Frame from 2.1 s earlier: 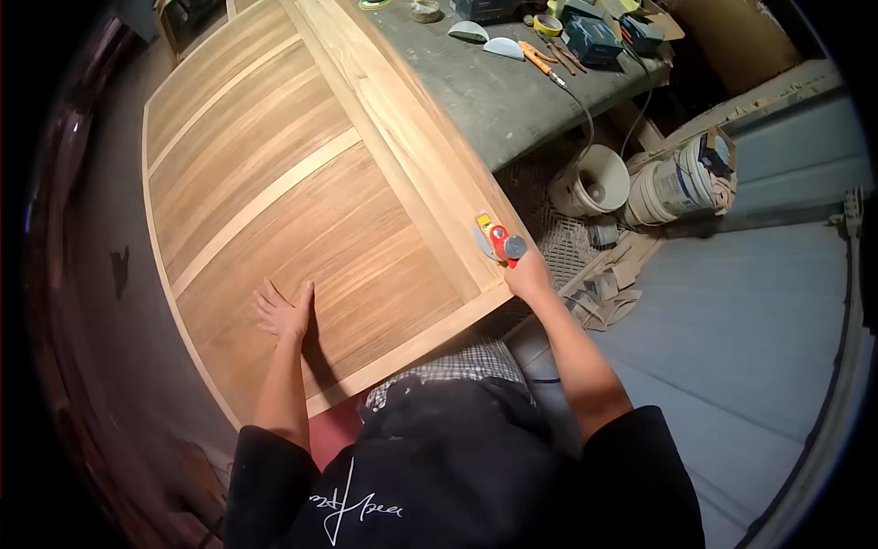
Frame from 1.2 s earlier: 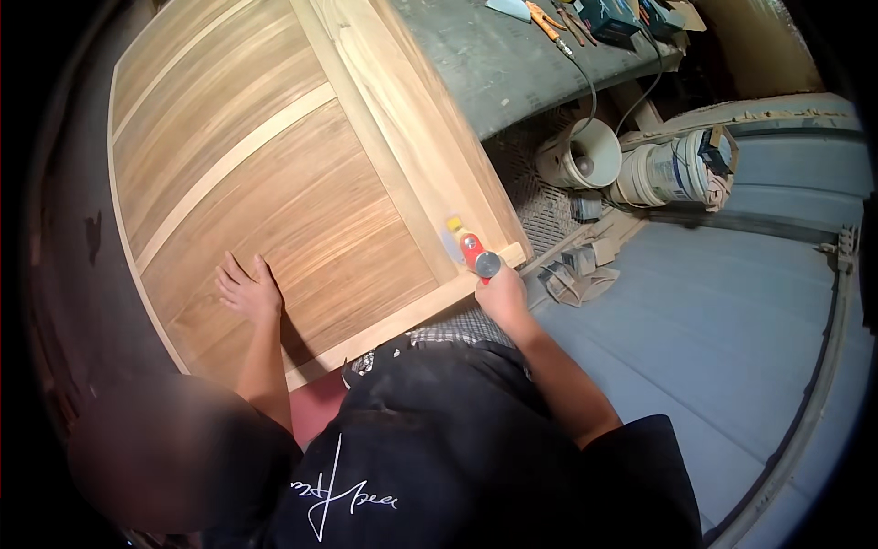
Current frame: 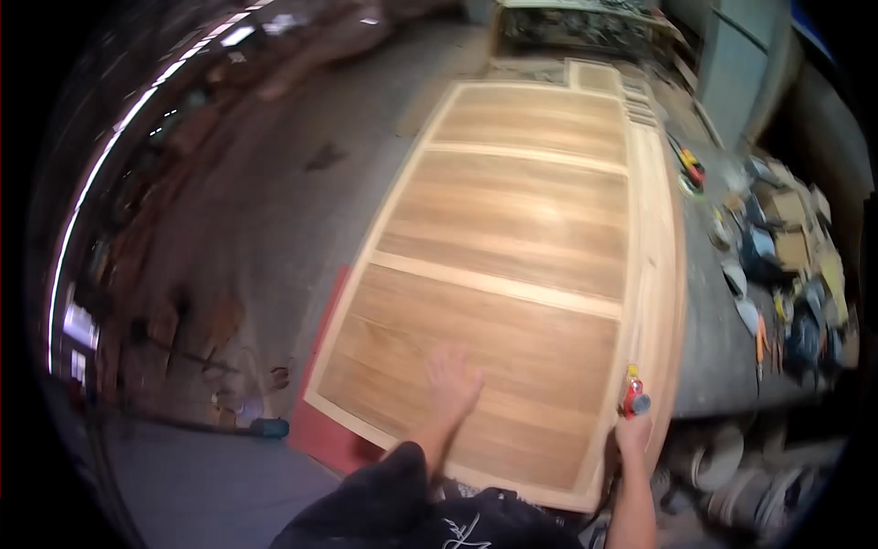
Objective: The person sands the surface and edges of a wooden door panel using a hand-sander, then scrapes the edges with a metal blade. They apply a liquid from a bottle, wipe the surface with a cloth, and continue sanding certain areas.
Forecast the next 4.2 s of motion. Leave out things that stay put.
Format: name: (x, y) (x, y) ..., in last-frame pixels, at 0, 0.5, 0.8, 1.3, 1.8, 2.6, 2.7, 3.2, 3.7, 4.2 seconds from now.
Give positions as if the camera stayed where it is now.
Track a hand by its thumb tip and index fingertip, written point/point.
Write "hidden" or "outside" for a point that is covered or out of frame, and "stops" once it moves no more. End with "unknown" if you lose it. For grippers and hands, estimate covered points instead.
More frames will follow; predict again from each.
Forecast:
red and yellow pneumatic hand sander: (632, 394) (673, 352) (648, 387) (625, 445) (629, 477) (631, 474) (615, 469) (634, 482) (601, 480) (621, 480)
right hand: (623, 414)/(627, 407) (669, 375)/(670, 376) (650, 406)/(668, 385) (619, 470)/(623, 461) (619, 496)/(628, 486) (616, 494)/(622, 490) (605, 493)/(612, 486) (620, 503)/(626, 498) (592, 501)/(600, 495) (607, 498)/(612, 492)

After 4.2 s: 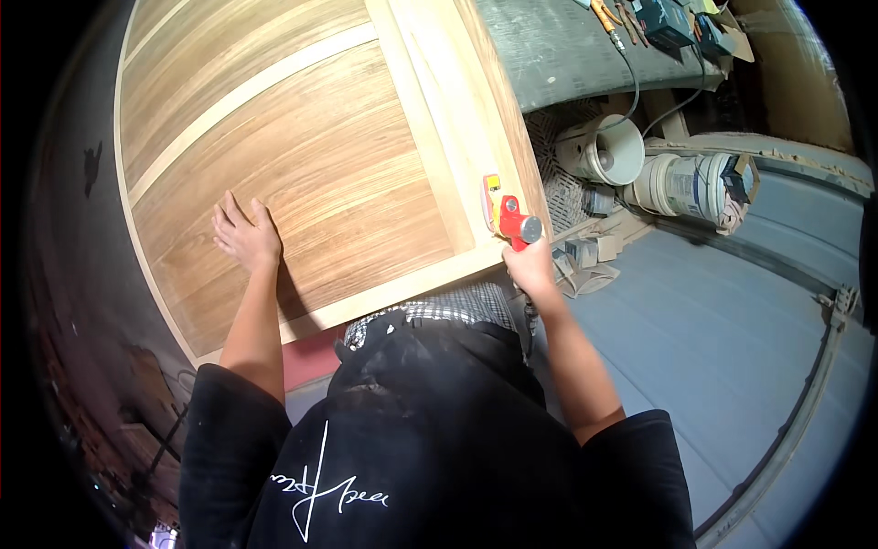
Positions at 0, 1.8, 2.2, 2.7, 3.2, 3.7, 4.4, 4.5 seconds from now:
red and yellow pneumatic hand sander: (509, 217) (560, 235) (608, 260) (649, 172) (561, 199) (562, 208) (561, 209) (569, 209)
left hand: (255, 200)/(225, 193) (253, 200)/(224, 192) (258, 201)/(229, 193) (320, 258)/(284, 254) (400, 247)/(342, 254) unknown
right hand: (507, 245)/(509, 234) (565, 266)/(568, 255) (594, 286)/(597, 292) (680, 183)/(676, 173) (598, 196)/(593, 185) (599, 206)/(590, 194) stops

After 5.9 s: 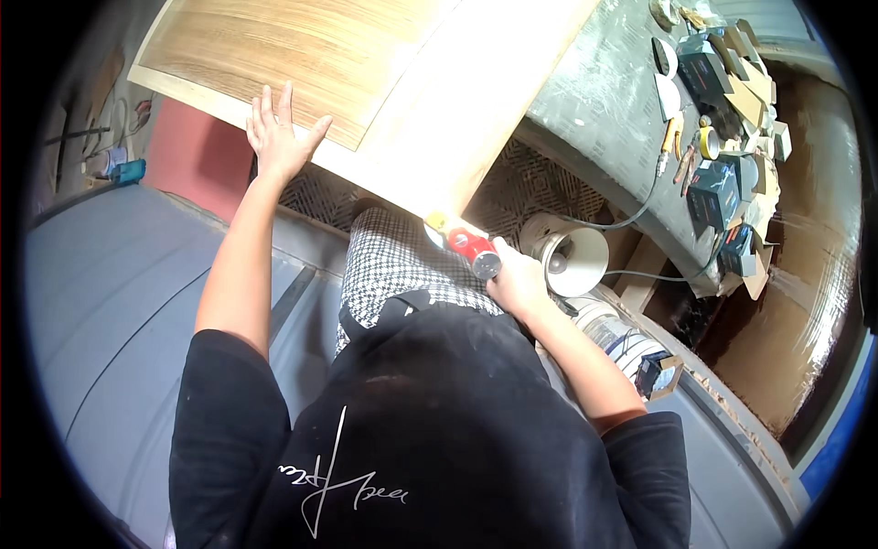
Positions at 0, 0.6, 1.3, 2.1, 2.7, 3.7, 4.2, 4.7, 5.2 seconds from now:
red and yellow pneumatic hand sander: (462, 243) (480, 230) (499, 250) (518, 246) (511, 247) (617, 123) (614, 105) (643, 107) (643, 107)
right hand: (495, 272)/(497, 249) (500, 262)/(505, 246) (508, 280)/(515, 269) (512, 273)/(522, 261) (505, 274)/(515, 264) (609, 144)/(618, 139) (615, 121)/(623, 120) (688, 99)/(694, 84) (699, 93)/(703, 93)

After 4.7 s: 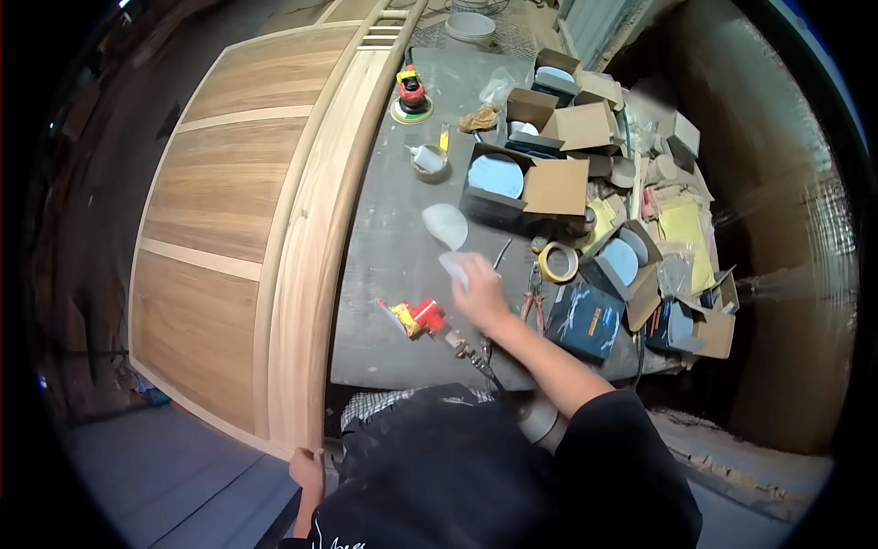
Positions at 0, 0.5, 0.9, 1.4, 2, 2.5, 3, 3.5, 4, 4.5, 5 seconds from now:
open dark box of blue sanding discs: (505, 188) (512, 202) (506, 227) stops
black marker pen: hidden (484, 144) (484, 144) (485, 145) (467, 164) stops
flat metal scraper blade: hidden hidden hidden hidden hidden (504, 158) (451, 196) (349, 284) (364, 365) (345, 433) (328, 445)
left hand: (320, 450)/(308, 455) (325, 456)/(314, 461) (323, 457)/(312, 458) (329, 457)/(312, 455) (325, 456)/(312, 458) (331, 458)/(315, 456) (332, 448)/(314, 444) (331, 442)/(312, 438) (334, 434)/(317, 431) (307, 456)/(288, 441) (301, 461)/(295, 452)
right hand: (458, 279)/(455, 257) (503, 231)/(508, 225) (497, 161)/(500, 159) (489, 152)/(492, 152) (498, 160)/(507, 164) (503, 170)/(505, 170) (454, 216)/(455, 209) (352, 295)/(353, 287) (368, 369)/(364, 362) (349, 437)/(349, 436) (334, 449)/(335, 448)

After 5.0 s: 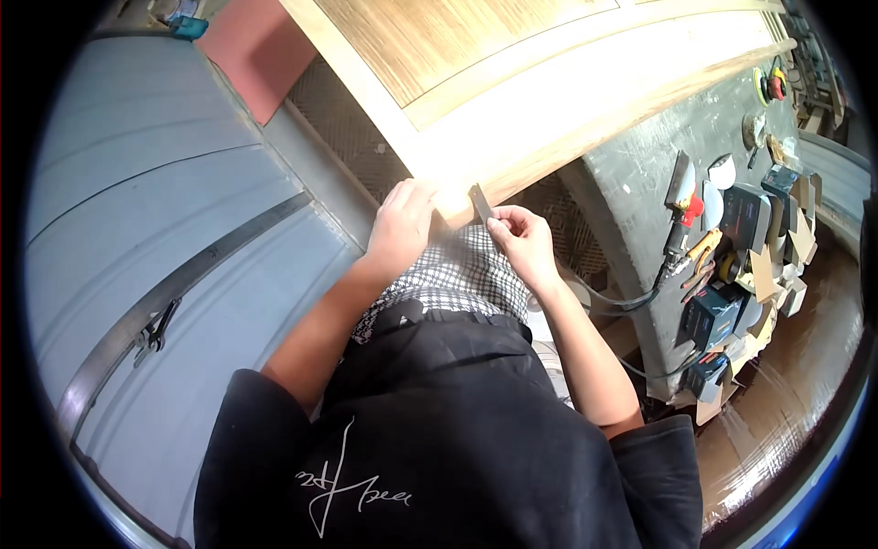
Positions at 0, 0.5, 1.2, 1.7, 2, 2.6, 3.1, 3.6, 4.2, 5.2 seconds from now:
left hand: (431, 202)/(437, 184) (438, 198)/(468, 182) (430, 199)/(472, 184) (433, 201)/(470, 185) (434, 204)/(470, 187) (428, 201)/(470, 183) (432, 204)/(470, 186) (426, 203)/(473, 182) (428, 203)/(473, 185) (443, 208)/(461, 186)
right hand: (490, 221)/(488, 221) (485, 220)/(483, 220) (485, 220)/(485, 217) (486, 221)/(486, 217) (483, 216)/(484, 217) (481, 217)/(481, 217) (480, 217)/(478, 217) (481, 217)/(481, 216) (483, 217)/(484, 216) (478, 238)/(480, 216)

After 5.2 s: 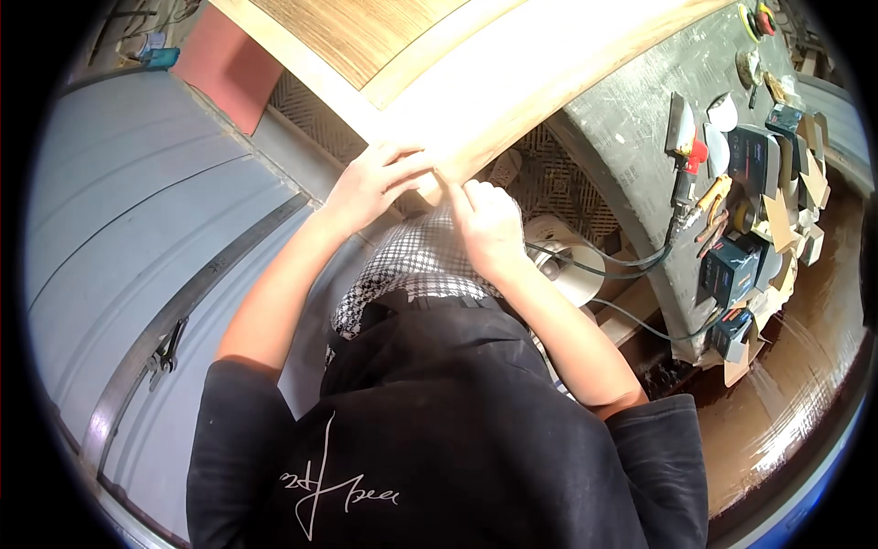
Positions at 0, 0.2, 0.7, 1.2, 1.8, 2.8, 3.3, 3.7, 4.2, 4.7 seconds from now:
flat metal scraper blade: (443, 181) (442, 181) (442, 181) (442, 181) (447, 180) (454, 180) (609, 151) (728, 121) (745, 92) (745, 92)
left hand: (417, 185)/(432, 159) (416, 187)/(433, 159) (417, 185)/(432, 159) (417, 187)/(433, 161) (416, 183)/(429, 132) (415, 185)/(428, 145) (448, 195)/(443, 165) (609, 53)/(608, 15) (665, 2)/outside (656, 1)/outside
right hand: (459, 211)/(458, 187) (460, 213)/(459, 190) (457, 213)/(456, 186) (455, 211)/(454, 189) (463, 211)/(462, 185) (473, 206)/(464, 178) (613, 160)/(616, 154) (735, 123)/(738, 122) (697, 153)/(705, 138) (704, 147)/(714, 130)

